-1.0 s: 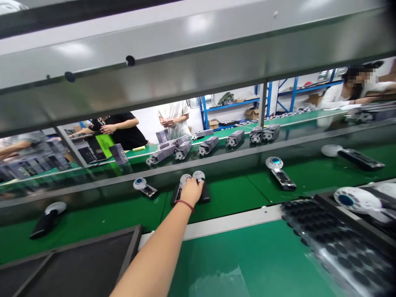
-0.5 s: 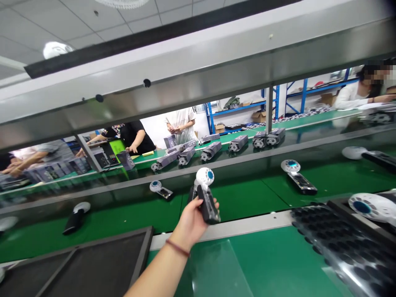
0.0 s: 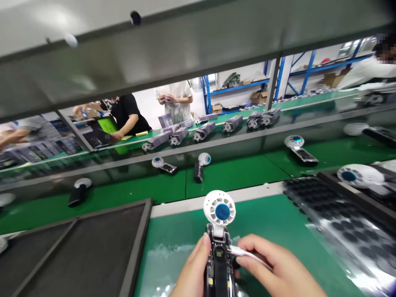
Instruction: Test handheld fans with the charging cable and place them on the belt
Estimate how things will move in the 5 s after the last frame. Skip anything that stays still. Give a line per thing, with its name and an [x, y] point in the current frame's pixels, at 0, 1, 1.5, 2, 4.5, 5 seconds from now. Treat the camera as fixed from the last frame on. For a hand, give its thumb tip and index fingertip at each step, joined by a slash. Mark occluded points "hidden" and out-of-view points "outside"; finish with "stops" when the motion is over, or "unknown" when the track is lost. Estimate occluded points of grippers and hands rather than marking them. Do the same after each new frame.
black handheld fan with white head: [220, 241] [229, 253] [227, 255] [221, 252] [200, 160] [200, 160]
black handheld fan with white head: [164, 166] [164, 166] [164, 166] [164, 166] [215, 151] [213, 177]
white charging cable: [246, 255] [233, 264] [231, 270] [255, 238] hidden hidden
left hand: [207, 231]/[227, 243] [221, 241]/[233, 250] [219, 242]/[234, 250] [224, 252]/[229, 251] [233, 156]/[230, 156] [223, 200]/[220, 200]
right hand: [242, 255]/[238, 265] [237, 264]/[233, 272] [238, 267]/[232, 275] [255, 235]/[254, 256] unknown

